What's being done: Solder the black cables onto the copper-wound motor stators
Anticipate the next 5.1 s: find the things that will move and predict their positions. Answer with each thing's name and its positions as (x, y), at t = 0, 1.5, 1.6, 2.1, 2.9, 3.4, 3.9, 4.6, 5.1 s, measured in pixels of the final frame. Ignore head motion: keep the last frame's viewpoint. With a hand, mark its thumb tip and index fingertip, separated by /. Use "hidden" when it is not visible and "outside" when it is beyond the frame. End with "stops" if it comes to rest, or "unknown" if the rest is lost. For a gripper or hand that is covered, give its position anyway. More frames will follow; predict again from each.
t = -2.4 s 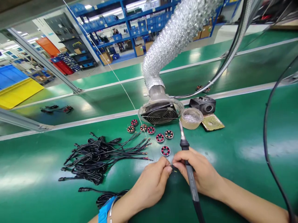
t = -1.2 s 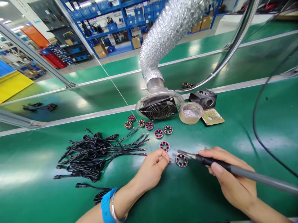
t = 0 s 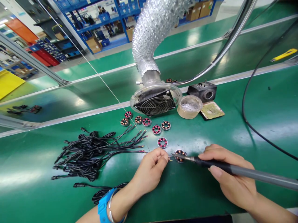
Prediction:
soldering iron: (224, 167) (217, 177) (222, 181) (226, 184) (228, 189) (225, 181) (186, 173) (189, 166) (190, 169)
pair of copper-wound stators: (171, 81) (171, 81) (171, 81) (171, 81) (171, 81) (171, 81) (171, 81) (171, 81) (111, 96)
thin solder wire: (102, 81) (90, 83) (89, 83) (91, 86) (92, 86) (89, 83) (77, 74) (49, 49) (86, 58)
left hand: (168, 155)/(166, 163) (168, 156)/(168, 165) (168, 156)/(168, 165) (168, 157)/(168, 166) (168, 158)/(169, 166) (168, 157)/(168, 167) (168, 160)/(168, 171) (172, 168)/(173, 169) (117, 97)/(112, 95)
right hand: (210, 165)/(201, 159) (203, 173)/(192, 158) (210, 178)/(197, 166) (214, 180)/(202, 175) (217, 184)/(206, 178) (212, 177)/(202, 167) (178, 166)/(169, 166) (185, 171)/(177, 169) unknown

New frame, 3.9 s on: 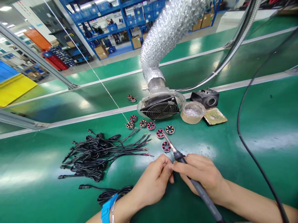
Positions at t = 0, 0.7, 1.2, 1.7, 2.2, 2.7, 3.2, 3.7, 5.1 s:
soldering iron: (191, 176) (193, 170) (194, 172) (195, 175) (196, 177) (205, 173) (195, 170) (232, 187) (232, 187)
pair of copper-wound stators: (132, 98) (132, 98) (117, 99) (129, 118) (131, 114) stops
thin solder wire: (102, 84) (81, 64) (102, 68) (102, 68) (96, 81) (104, 85) (106, 87) (109, 90) (113, 94)
left hand: (173, 163)/(172, 174) (177, 171)/(177, 172) (123, 101)/(119, 99) (125, 121)/(131, 113) (180, 172)/(179, 179) (177, 163)/(172, 170) (173, 160)/(169, 167) stops
right hand: (182, 169)/(173, 169) (189, 175)/(181, 173) unknown

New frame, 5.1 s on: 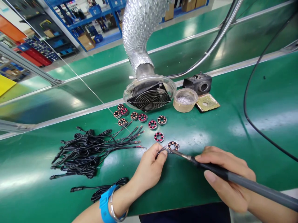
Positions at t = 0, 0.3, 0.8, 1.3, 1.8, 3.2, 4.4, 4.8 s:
soldering iron: (221, 172) (221, 171) (208, 156) (188, 157) (183, 158) (188, 147) (180, 155) (182, 154)
copper-wound stator: (173, 147) (173, 147) (173, 147) (178, 157) hidden (183, 182) stops
red copper-wound stator: (159, 137) (159, 137) (159, 137) (159, 137) (159, 137) (169, 142) (168, 152) (170, 151)
coiled black cable: (102, 192) (103, 192) (101, 192) (105, 190) (106, 189) (83, 205) stops
thin solder wire: (83, 81) (83, 80) (77, 78) (82, 76) (81, 77) (85, 68) (107, 72) (96, 74)
left hand: (166, 150)/(162, 158) (166, 150)/(162, 159) (165, 150)/(162, 155) (167, 158)/(165, 167) (166, 157)/(165, 165) (170, 150)/(174, 147) (160, 143)/(158, 150) (165, 149)/(160, 156)
right hand: (209, 169)/(199, 161) (209, 168)/(200, 161) (193, 152)/(185, 146) (181, 163)/(175, 156) (175, 159)/(168, 159) (172, 150)/(171, 139) (174, 156)/(166, 150) (173, 156)/(167, 149)

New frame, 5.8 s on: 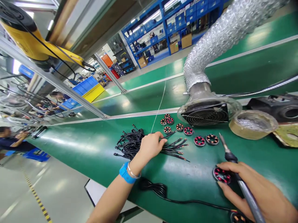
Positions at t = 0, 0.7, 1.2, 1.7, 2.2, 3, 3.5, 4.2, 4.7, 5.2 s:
soldering iron: (240, 180) (256, 181) (259, 181) (254, 175) (249, 172) (251, 179) (238, 181) outside (296, 195) (297, 197)
coiled black cable: (140, 152) (143, 168) (145, 175) (154, 173) (154, 172) (148, 172) stops
thin solder wire: (164, 93) (170, 97) (182, 67) (172, 80) (167, 84) (159, 91) (162, 90) (158, 92) stops
left hand: (165, 140)/(164, 141) (187, 173)/(185, 176) (225, 165)/(220, 183) (221, 166)/(220, 178) (216, 164)/(213, 172) (213, 169)/(209, 174) (214, 166)/(207, 171) (208, 162)/(204, 168) stops
right hand: (222, 182)/(219, 168) (230, 180)/(230, 163) (232, 174)/(232, 167) (228, 171)/(229, 162) (223, 168)/(228, 160) (225, 171)/(220, 165) (224, 170)/(213, 162) (259, 176)/(250, 168) (256, 181)/(246, 172) (264, 185)/(252, 175)

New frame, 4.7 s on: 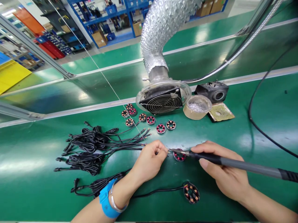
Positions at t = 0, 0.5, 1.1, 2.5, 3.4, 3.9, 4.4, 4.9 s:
soldering iron: (221, 161) (222, 163) (196, 161) (209, 164) (221, 177) (220, 166) (211, 175) (215, 181)
thin solder wire: (105, 77) (104, 77) (100, 75) (97, 79) (98, 79) stops
right hand: (200, 157)/(194, 152) (204, 159)/(197, 154) (183, 154)/(173, 149) (193, 158)/(185, 147) (207, 174)/(196, 164) (204, 162)/(196, 151) (199, 168)/(185, 155) (203, 175)/(190, 167)

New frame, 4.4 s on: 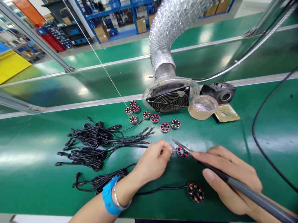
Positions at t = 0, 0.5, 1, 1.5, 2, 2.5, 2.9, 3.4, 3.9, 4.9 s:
soldering iron: (221, 175) (224, 181) (227, 179) (218, 168) (198, 163) (198, 165) (197, 162) (223, 167) (237, 180) (240, 183)
left hand: (172, 147)/(170, 156) (171, 146)/(170, 155) (172, 147)/(170, 156) (172, 147)/(170, 156) (172, 152)/(170, 159) (177, 151)/(173, 163) (175, 150)/(172, 160) stops
right hand: (207, 167)/(194, 154) (211, 175)/(198, 166) (214, 174)/(201, 164) (197, 158)/(192, 153) (184, 156)/(179, 153) (183, 158)/(180, 154) (185, 158)/(180, 151) (204, 161)/(199, 148) (220, 175)/(212, 165) (224, 177)/(213, 168)

